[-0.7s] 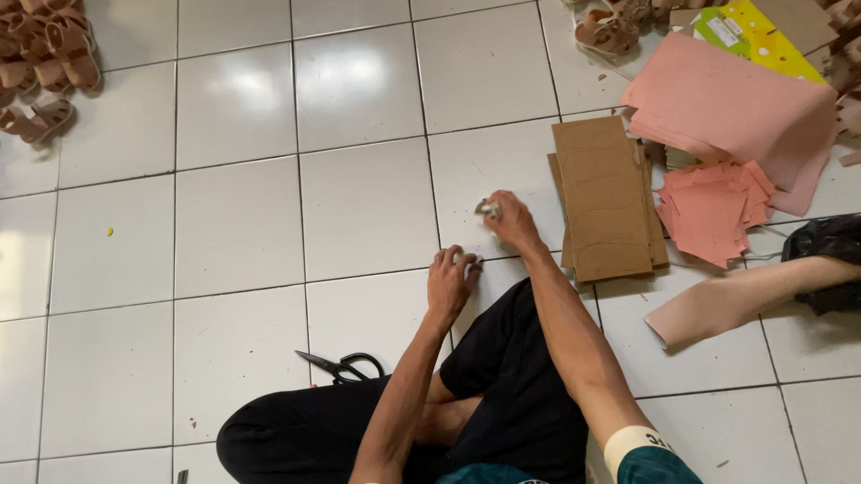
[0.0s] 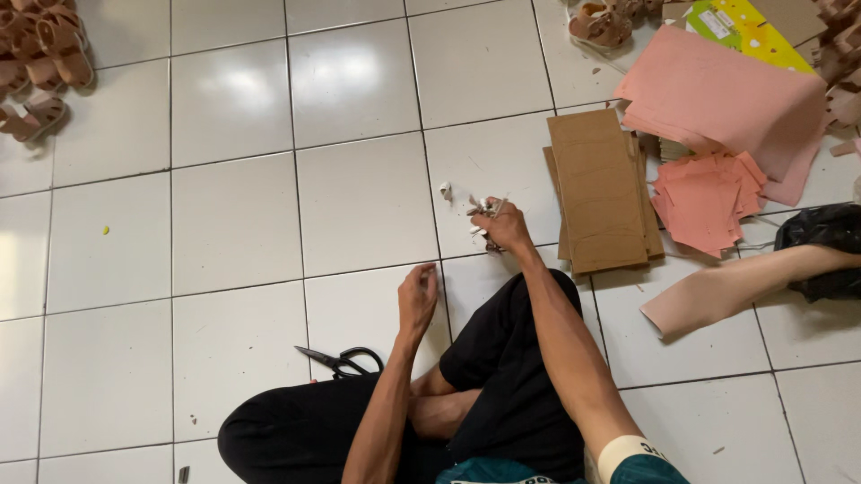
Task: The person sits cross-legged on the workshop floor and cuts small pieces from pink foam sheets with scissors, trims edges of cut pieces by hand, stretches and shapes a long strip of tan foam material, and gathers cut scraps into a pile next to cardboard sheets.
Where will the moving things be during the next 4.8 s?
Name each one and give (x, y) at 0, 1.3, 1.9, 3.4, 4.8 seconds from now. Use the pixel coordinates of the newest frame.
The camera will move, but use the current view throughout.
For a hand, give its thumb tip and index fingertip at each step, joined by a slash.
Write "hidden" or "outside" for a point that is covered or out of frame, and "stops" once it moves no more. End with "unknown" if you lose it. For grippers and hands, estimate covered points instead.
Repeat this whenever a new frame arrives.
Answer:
bunch of small white and brown cut scraps: (482, 221) (505, 235) (517, 235) (713, 201) (704, 201)
stack of brown cardboard sheets: (600, 191) (600, 191) (600, 191) (592, 199) (519, 183)
left hand: (435, 273)/(433, 264) (474, 253)/(476, 231) (491, 225)/(488, 215) (573, 238)/(547, 230) (497, 223)/(478, 200)
right hand: (472, 218)/(473, 215) (490, 220)/(487, 216) (496, 222)/(492, 221) (662, 221)/(677, 228) (544, 201)/(540, 193)

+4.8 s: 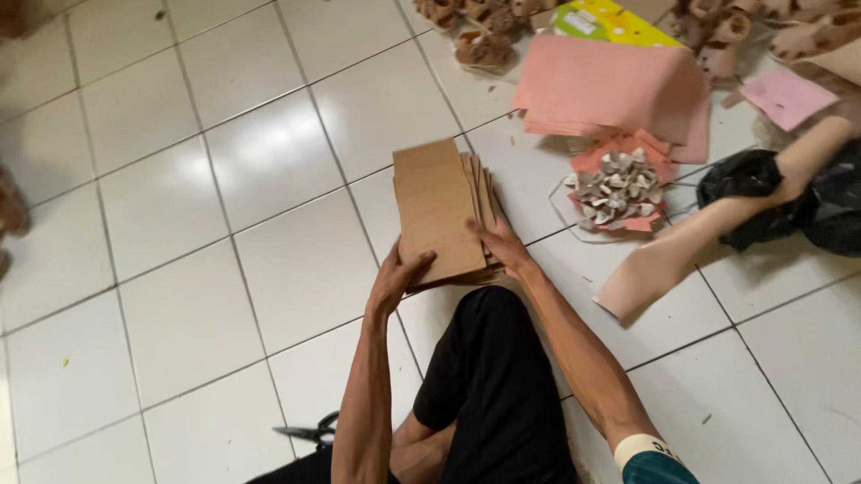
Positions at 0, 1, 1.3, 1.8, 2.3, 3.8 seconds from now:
stack of brown cardboard sheets: (441, 212) (383, 271) (368, 303) (450, 162) (523, 186) (509, 205)
black scissors: (315, 433) (315, 433) (315, 433) (315, 433) (315, 433) (383, 352)
left hand: (430, 255)/(412, 236) (372, 311)/(322, 276) (368, 341)/(317, 310) (374, 355)/(357, 337) (376, 364)/(368, 349) (368, 321)/(361, 323)
right hand: (470, 222)/(471, 213) (396, 294)/(393, 278) (395, 318)/(387, 293) (462, 202)/(462, 186) (536, 182)/(546, 173) (394, 372)/(386, 339)

